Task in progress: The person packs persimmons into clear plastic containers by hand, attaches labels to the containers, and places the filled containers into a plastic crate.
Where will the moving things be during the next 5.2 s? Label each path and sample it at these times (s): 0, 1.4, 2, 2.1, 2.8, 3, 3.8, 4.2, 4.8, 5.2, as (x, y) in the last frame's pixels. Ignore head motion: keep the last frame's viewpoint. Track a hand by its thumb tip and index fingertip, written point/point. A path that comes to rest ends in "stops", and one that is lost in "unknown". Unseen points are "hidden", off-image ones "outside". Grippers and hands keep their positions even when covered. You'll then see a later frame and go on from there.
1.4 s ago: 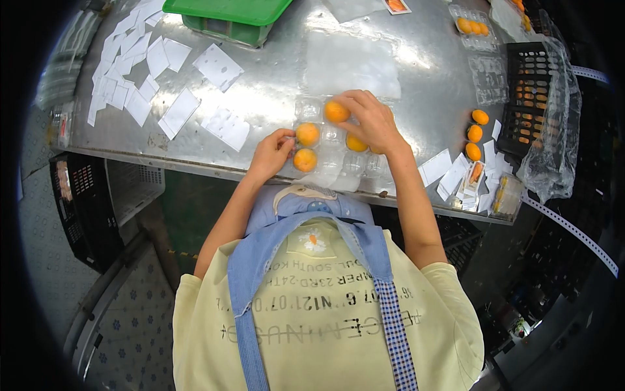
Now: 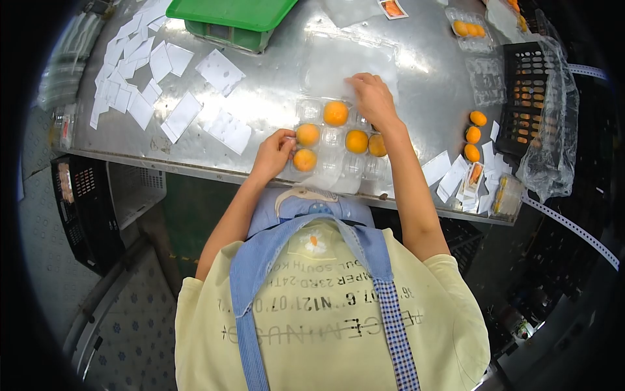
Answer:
orange persimmon: hidden (383, 122) (386, 120) (384, 123) (334, 142) (340, 141) (360, 117) stops
orange persimmon: (378, 146) (378, 146) (378, 146) (378, 146) (378, 146) (378, 146) (378, 146) (380, 145) (367, 149) (329, 152)
left hand: (293, 142)/(295, 137) (293, 141)/(295, 137) (290, 135)/(287, 123) (309, 133)/(309, 121) (333, 159)/(332, 126) (330, 159)/(331, 121) (304, 139)/(305, 122) (305, 139)/(307, 126) (334, 153)/(337, 136) (327, 172)/(329, 126)
right hand: (357, 92)/(349, 81) (380, 123)/(389, 114) (385, 124)/(389, 113) (384, 131)/(386, 112) (338, 162)/(344, 126) (341, 155)/(350, 124) (360, 126)/(368, 109) (378, 151)/(386, 130) (365, 167)/(374, 133) (356, 161)/(358, 135)

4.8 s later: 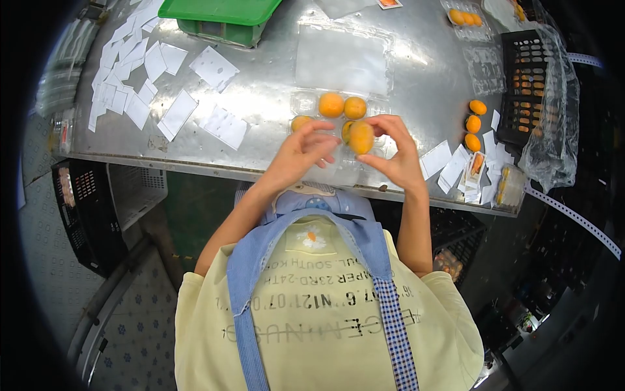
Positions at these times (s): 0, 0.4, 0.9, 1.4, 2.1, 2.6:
orange persimmon: (360, 137) (319, 140) (298, 138) (297, 133) (287, 128) (316, 136)
left hand: (329, 144)/(332, 126) (321, 162)/(321, 116) (282, 116)/(313, 123) (285, 115)/(310, 118) (271, 117)/(306, 124) (319, 144)/(307, 115)
right hand: (361, 156)/(369, 122) (351, 151)/(352, 125) (346, 145)/(344, 128) (342, 143)/(339, 127) (337, 143)/(333, 130) (326, 155)/(334, 116)

